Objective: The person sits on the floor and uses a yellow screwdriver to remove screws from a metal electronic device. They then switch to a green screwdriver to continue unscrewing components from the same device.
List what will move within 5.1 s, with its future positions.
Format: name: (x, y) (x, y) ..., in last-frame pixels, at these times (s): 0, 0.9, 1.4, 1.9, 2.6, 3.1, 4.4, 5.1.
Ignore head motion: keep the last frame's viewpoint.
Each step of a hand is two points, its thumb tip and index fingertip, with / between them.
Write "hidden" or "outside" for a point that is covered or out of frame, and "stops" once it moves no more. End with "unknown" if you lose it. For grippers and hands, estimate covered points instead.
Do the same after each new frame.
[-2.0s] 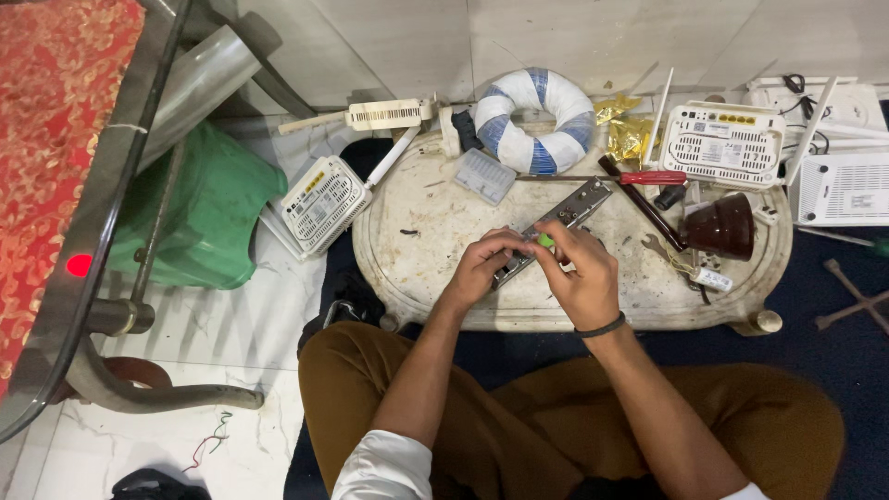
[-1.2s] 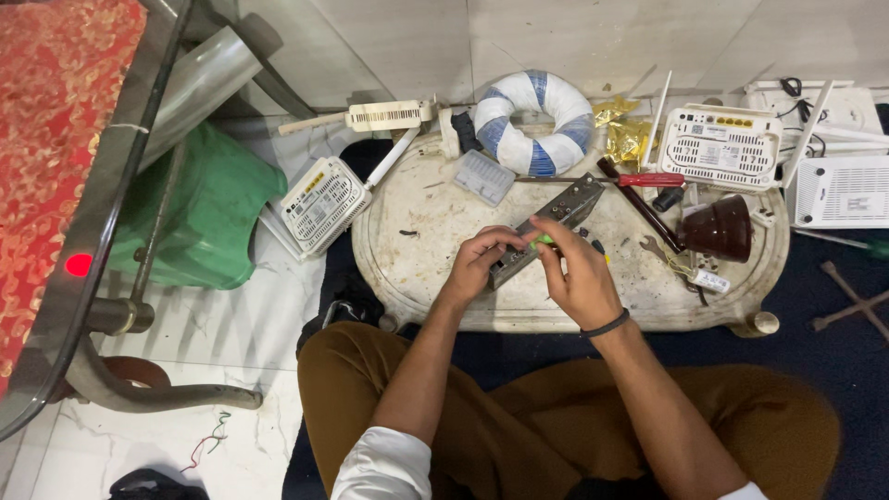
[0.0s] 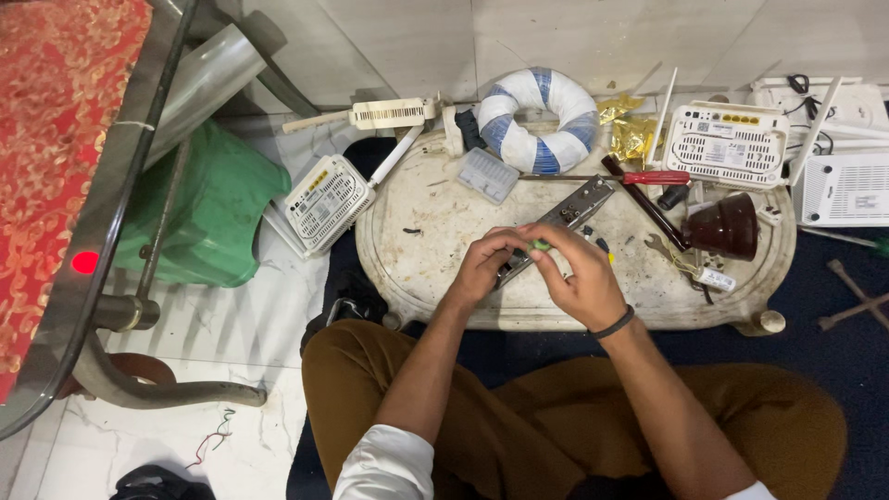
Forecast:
right hand: (531, 251)/(527, 229) (536, 252)/(526, 236) (557, 241)/(551, 223) (546, 247)/(548, 226) (539, 247)/(540, 230) (548, 243)/(544, 226) (545, 250)/(542, 224) (545, 245)/(549, 230)

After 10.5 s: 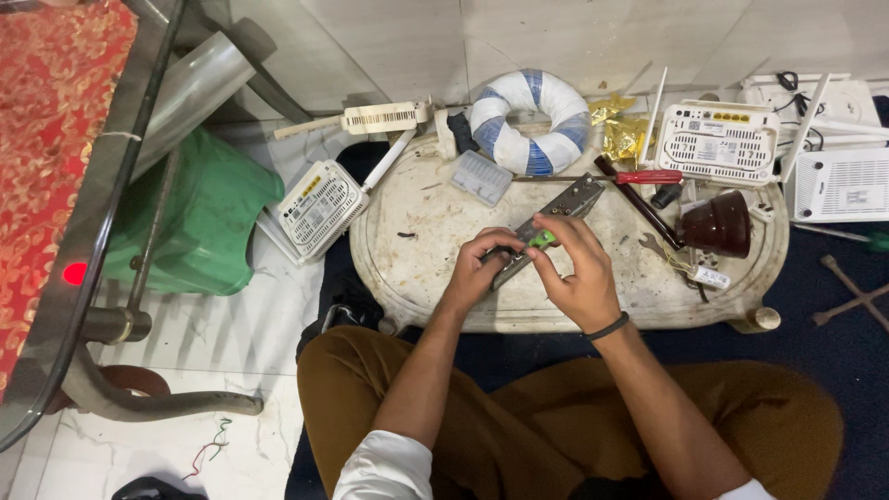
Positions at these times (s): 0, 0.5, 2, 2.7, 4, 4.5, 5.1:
green-handled screwdriver: (542, 239) (542, 240) (535, 244) (536, 242) (562, 233) (573, 234) (582, 244)
right hand: (532, 250)/(537, 217) (536, 245)/(538, 223) (529, 253)/(531, 229) (532, 252)/(538, 226) (568, 235)/(574, 206) (576, 228)/(576, 210) (589, 234)/(590, 211)

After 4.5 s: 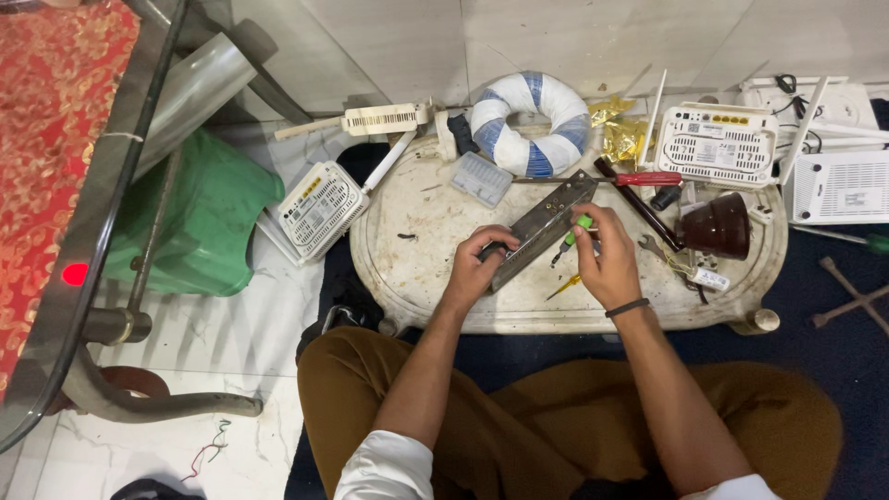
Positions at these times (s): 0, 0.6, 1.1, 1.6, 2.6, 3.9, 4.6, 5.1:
right hand: (577, 228)/(577, 209) (589, 233)/(590, 211) (586, 229)/(595, 212) (583, 228)/(591, 208) (576, 227)/(588, 208) (560, 259)/(560, 255) (550, 253)/(550, 244) (556, 242)/(553, 241)

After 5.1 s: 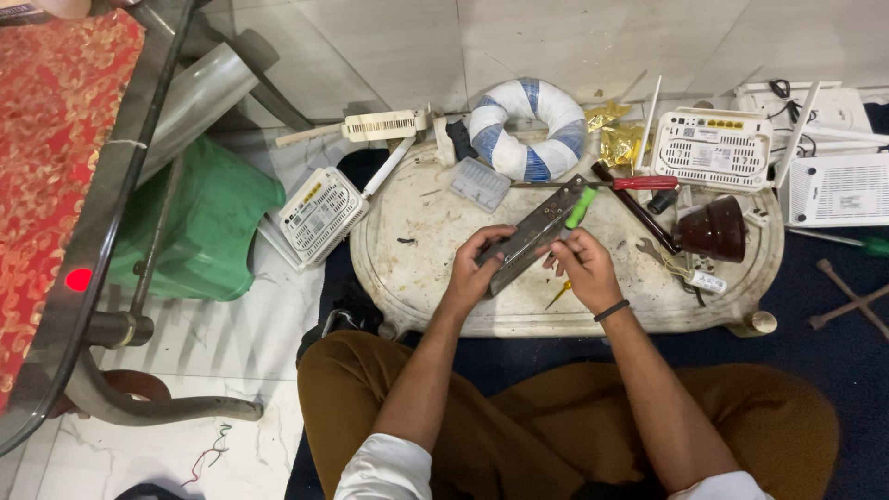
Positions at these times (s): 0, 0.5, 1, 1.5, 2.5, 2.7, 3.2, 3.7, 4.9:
green-handled screwdriver: (574, 219) (600, 223) (589, 231) (572, 235) (611, 232) (615, 234) (620, 231) (663, 230) (645, 224)
left hand: (501, 256)/(511, 233) (522, 275)/(506, 208) (498, 277)/(518, 220) (494, 267)/(523, 233) (496, 267)/(524, 235) (495, 270)/(522, 236) (527, 275)/(516, 219) (516, 275)/(511, 213) (479, 263)/(489, 231)
right hand: (556, 245)/(552, 244) (562, 238)/(560, 233) (547, 246)/(550, 230) (534, 253)/(535, 239) (574, 232)/(577, 220) (579, 229)/(583, 219) (582, 227)/(585, 218) (624, 220)/(628, 211) (607, 226)/(607, 222)

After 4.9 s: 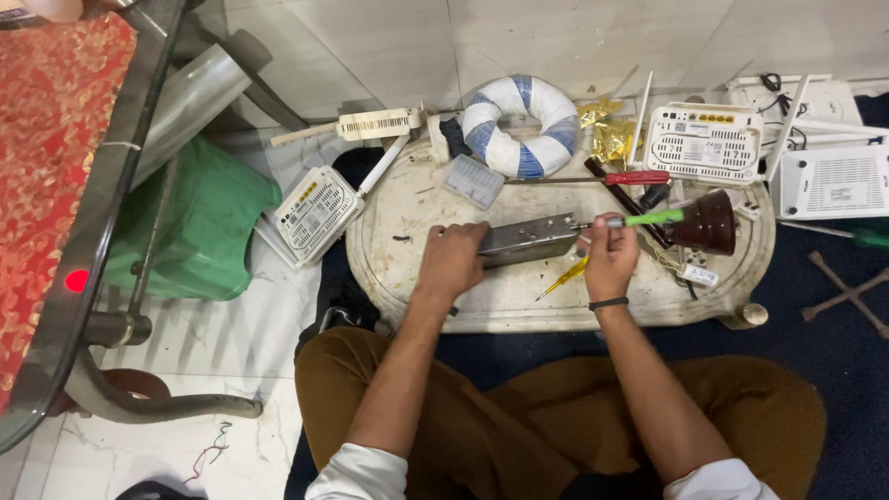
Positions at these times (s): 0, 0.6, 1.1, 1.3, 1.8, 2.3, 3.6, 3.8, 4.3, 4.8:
green-handled screwdriver: (638, 219) (611, 220) (592, 217) (587, 217) (584, 219) (563, 221) (568, 229) stops
long gray metal device: (517, 243) (483, 251) stops
left hand: (474, 260)/(483, 229) (541, 260)/(536, 227) (538, 259)/(535, 226) (538, 260)/(535, 227) (538, 259)/(535, 226) (537, 259)/(533, 226) (538, 258)/(533, 224) (538, 258)/(533, 225) (538, 258)/(533, 226) (550, 251)/(543, 211)
right hand: (600, 222)/(600, 218) (574, 228)/(575, 224) (563, 229)/(568, 223) (561, 229)/(567, 224) (558, 228)/(567, 226) (548, 233)/(560, 231) stops

